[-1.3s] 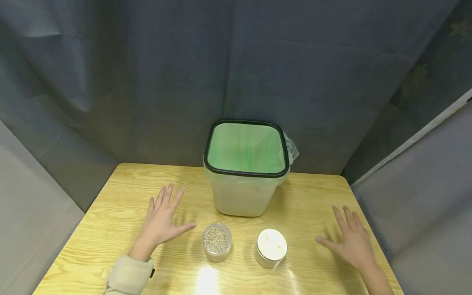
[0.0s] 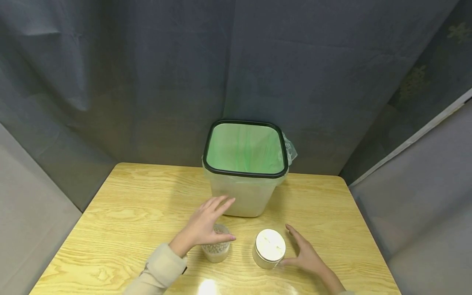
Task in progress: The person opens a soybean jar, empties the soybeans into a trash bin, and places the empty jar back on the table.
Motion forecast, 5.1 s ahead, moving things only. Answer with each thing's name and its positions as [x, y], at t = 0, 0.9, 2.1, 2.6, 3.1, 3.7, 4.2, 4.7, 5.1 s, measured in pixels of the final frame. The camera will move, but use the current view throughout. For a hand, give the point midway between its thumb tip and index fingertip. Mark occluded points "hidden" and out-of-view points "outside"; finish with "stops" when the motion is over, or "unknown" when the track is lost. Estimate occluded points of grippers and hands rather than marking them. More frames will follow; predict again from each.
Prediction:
clear wide-mouth soybean jar: [268, 255] [269, 254] [290, 239] stops
shiny gold metal lid: [270, 245] [270, 244] [279, 235] [276, 236] [275, 236] [274, 228] [275, 229] stops
left hand: [242, 215] [253, 218] [274, 222] [286, 232] [289, 234] [287, 223] [286, 227] [288, 234] [288, 228]
right hand: [288, 240] [274, 245] [289, 236] [288, 235] [288, 233] [286, 229] [286, 231] stops

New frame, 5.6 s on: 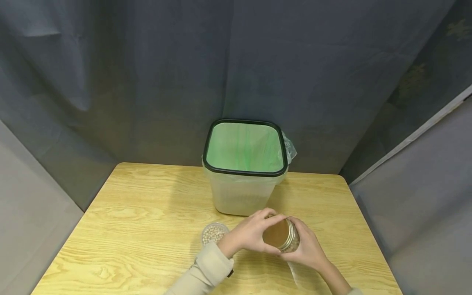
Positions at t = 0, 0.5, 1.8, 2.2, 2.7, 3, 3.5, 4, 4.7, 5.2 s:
clear wide-mouth soybean jar: [290, 238] [290, 239] [290, 240] [289, 238] [290, 235] [292, 234] [301, 231] [306, 229] [310, 230] [314, 228]
shiny gold metal lid: [277, 233] [277, 235] [277, 237] [276, 233] [275, 228] [269, 221] [262, 226] [265, 238] [263, 248] [261, 250]
left hand: [289, 232] [288, 235] [287, 237] [286, 233] [285, 223] [281, 218] [274, 222] [275, 233] [274, 245] [273, 247]
right hand: [286, 232] [286, 233] [285, 236] [286, 235] [287, 231] [293, 232] [305, 229] [310, 227] [313, 227] [318, 224]

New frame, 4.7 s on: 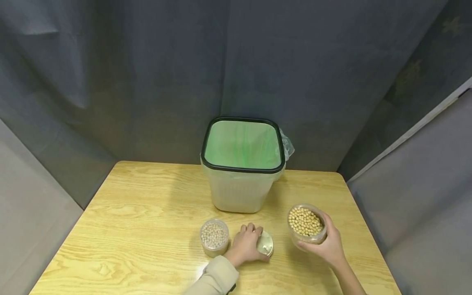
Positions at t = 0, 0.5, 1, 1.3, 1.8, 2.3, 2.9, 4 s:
clear wide-mouth soybean jar: [307, 226] [311, 224] [313, 224] [313, 224] [315, 223] [316, 224] [316, 224] [319, 220]
left hand: [272, 241] [271, 243] [275, 232] [277, 227] [273, 214] [260, 197] [243, 177] [219, 150]
right hand: [310, 223] [315, 220] [316, 220] [317, 219] [318, 220] [320, 220] [319, 221] [324, 216]

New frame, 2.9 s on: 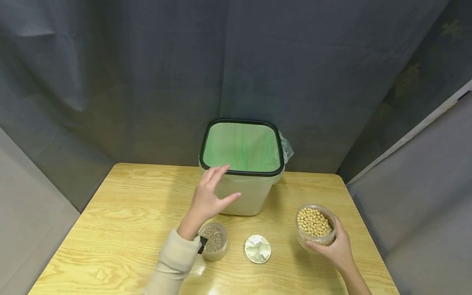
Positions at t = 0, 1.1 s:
left hand: [242, 180] [217, 152]

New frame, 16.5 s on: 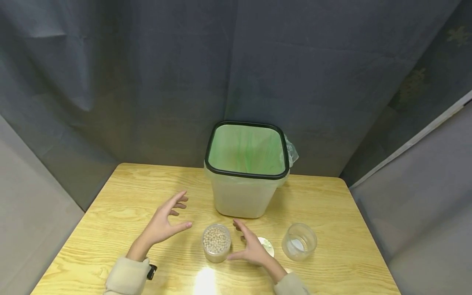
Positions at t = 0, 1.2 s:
left hand: [198, 205] [202, 217]
right hand: [238, 234] [225, 239]

